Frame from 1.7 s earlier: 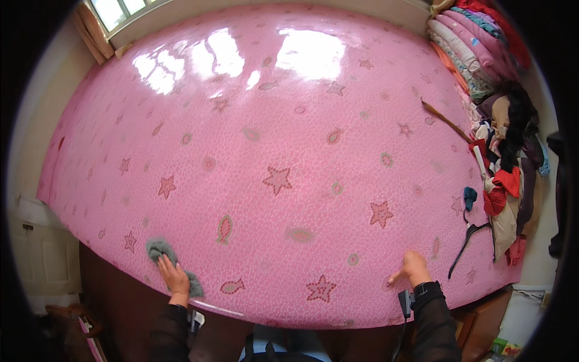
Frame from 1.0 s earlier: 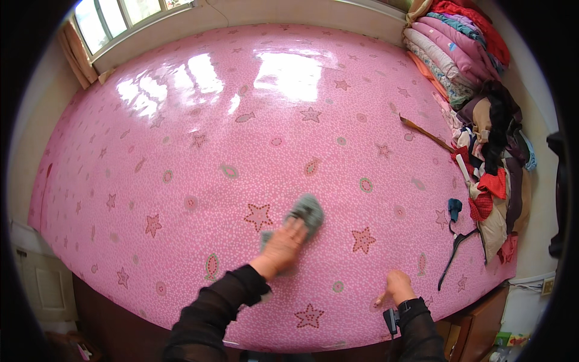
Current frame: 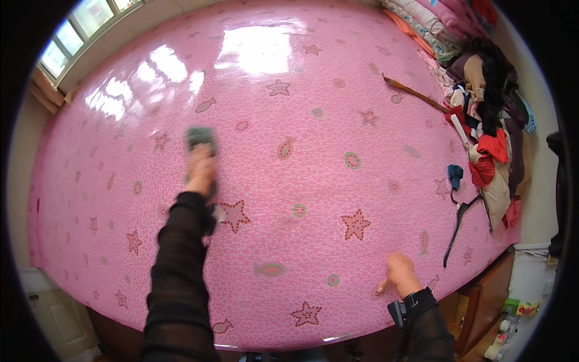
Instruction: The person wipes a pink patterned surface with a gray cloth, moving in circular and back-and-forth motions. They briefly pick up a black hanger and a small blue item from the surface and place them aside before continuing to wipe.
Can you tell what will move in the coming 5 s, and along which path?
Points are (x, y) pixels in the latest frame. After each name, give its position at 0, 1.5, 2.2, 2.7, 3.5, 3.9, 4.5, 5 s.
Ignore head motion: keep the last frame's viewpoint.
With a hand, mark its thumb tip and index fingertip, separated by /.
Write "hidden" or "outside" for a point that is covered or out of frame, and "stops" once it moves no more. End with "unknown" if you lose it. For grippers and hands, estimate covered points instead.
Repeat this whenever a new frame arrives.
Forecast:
gray cleaning cloth: (201, 149) (147, 161) (284, 59) (350, 97) (278, 69) (358, 136) (207, 90) (368, 158)
left hand: (212, 161)/(209, 148) (155, 161)/(148, 156) (285, 67)/(285, 60) (336, 102)/(343, 97) (279, 79)/(280, 74) (345, 143)/(354, 137) (215, 94)/(211, 89) (353, 171)/(364, 163)
right hand: (387, 286)/(394, 271) (391, 225)/(396, 202) (392, 231)/(396, 206) (391, 229)/(397, 203) (392, 227)/(398, 207) (390, 226)/(397, 203) (390, 226)/(398, 205) (389, 224)/(393, 204)

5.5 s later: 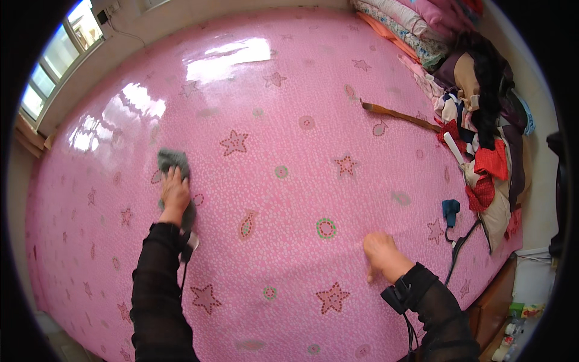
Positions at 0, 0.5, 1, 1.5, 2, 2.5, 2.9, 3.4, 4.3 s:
gray cleaning cloth: (175, 172) (327, 231) (289, 348) (282, 276) (393, 352) (249, 361) (209, 318) outside outside
left hand: (187, 180)/(181, 166) (313, 244)/(325, 230) (259, 336)/(268, 328) (269, 265)/(266, 247) (366, 355)/(379, 350) (233, 331)/(232, 321) (220, 294)/(210, 281) outside outside/(210, 361)
right hand: (373, 278)/(375, 253) (372, 270)/(371, 248) (375, 275)/(380, 269) (404, 341)/(405, 332) (402, 333)/(404, 326) (406, 342)/(413, 335) outside outside outside

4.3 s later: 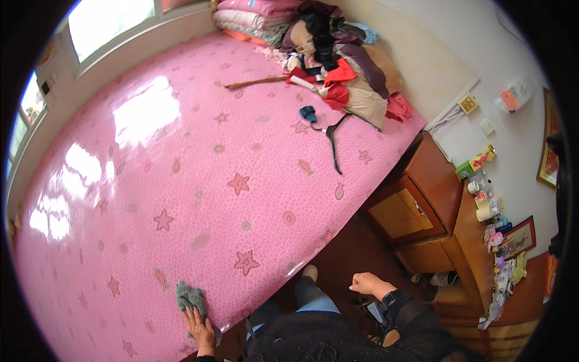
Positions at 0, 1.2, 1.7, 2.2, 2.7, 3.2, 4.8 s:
gray cleaning cloth: (192, 301) (301, 185) (302, 172) (303, 171) (306, 179) stops
black clothes hanger: (331, 131) (331, 131) (331, 131) (331, 131) (332, 131) (327, 146) (442, 168)
left hand: (208, 321)/(194, 308) (292, 217)/(283, 195) (291, 207)/(281, 186) (284, 201)/(285, 185) (326, 181)/(314, 171) (324, 199)/(317, 198) (361, 178)/(356, 171)
right hand: (351, 288)/(356, 285) (394, 285)/(396, 286) (401, 271)/(399, 273) (406, 257)/(403, 259) (428, 212)/(425, 215) (427, 213)/(425, 215) (435, 202)/(430, 212)

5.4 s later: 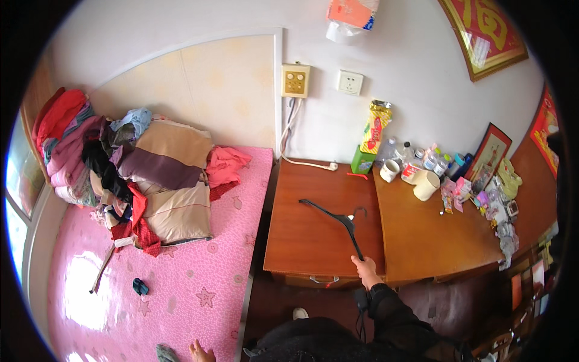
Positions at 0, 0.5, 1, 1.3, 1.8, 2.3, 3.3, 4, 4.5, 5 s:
gray cleaning cloth: (166, 354) (166, 354) (166, 354) (166, 354) (166, 354) outside (170, 360) outside outside outside
black clothes hanger: (346, 222) (340, 212) (336, 203) (336, 201) (315, 198) stops
left hand: (210, 350)/(195, 340) (228, 352)/(207, 344) (225, 352)/(209, 343) (224, 350)/(209, 342) (226, 352)/(218, 341) outside outside outside outside outside
right hand: (353, 258)/(357, 265) (359, 250)/(359, 249) (354, 240)/(355, 229) (349, 240)/(351, 230) (330, 242)/(330, 236) (296, 271)/(297, 268) (232, 285)/(233, 281) (152, 253)/(151, 247) (133, 243)/(122, 233) (128, 242)/(125, 233)

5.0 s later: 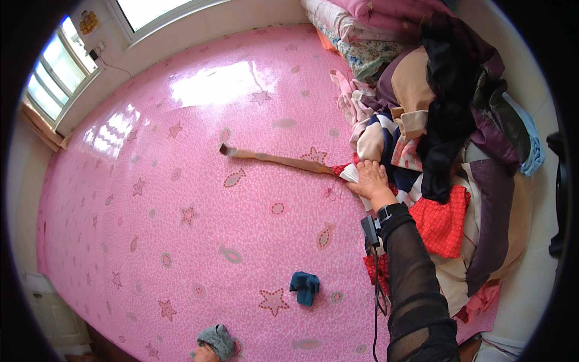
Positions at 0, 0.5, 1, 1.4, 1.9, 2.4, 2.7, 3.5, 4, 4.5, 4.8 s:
gray cleaning cloth: (216, 342) (215, 343) (216, 341) (217, 336) (217, 332) (216, 327) (212, 321) (217, 324) (221, 337) (150, 335) (145, 317)
small dark blue sock bundle: (305, 288) (305, 288) (305, 288) (299, 289) (367, 234) (402, 251) (401, 322) (441, 330) stops
wooden back scratcher: (278, 159) (342, 114) (333, 116) stops
white roll: (351, 174) (371, 179) stops
left hand: (212, 347)/(208, 338) (214, 347)/(209, 337) (213, 354)/(207, 345) (213, 352)/(205, 339) (213, 346)/(205, 333) (211, 339)/(205, 328) (209, 339)/(204, 327) (211, 336)/(209, 328) (224, 351)/(215, 337) (160, 342)/(147, 335) (158, 321)/(142, 313)
right hand: (352, 185)/(360, 168) (367, 166)/(382, 167) (362, 179)/(380, 160) (299, 289)/(305, 272) (370, 227)/(377, 219) (409, 243)/(401, 240) (407, 312)/(406, 310) (418, 337)/(423, 333) outside/(348, 354) outside/(335, 350) outside/(337, 353)

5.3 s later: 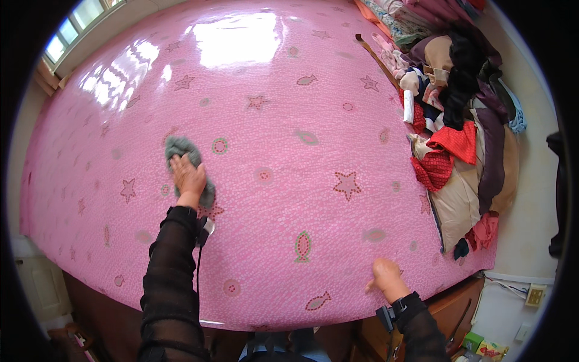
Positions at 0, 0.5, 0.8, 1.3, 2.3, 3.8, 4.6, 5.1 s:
gray cleaning cloth: (185, 163) (337, 200) (352, 280) (200, 218) (333, 307) (298, 310) (191, 258) (403, 251)
left hand: (200, 165)/(184, 154) (327, 214)/(332, 209) (337, 289)/(350, 282) (209, 229)/(196, 212) (311, 320)/(324, 310) (278, 322)/(292, 315) (210, 260)/(195, 253) (393, 265)/(401, 259)
right hand: (370, 290)/(379, 275) (368, 286)/(377, 274) (367, 276)/(376, 266) (393, 331)/(401, 330) (395, 339)/(401, 337) (396, 334)/(402, 331) (398, 345)/(402, 344) outside

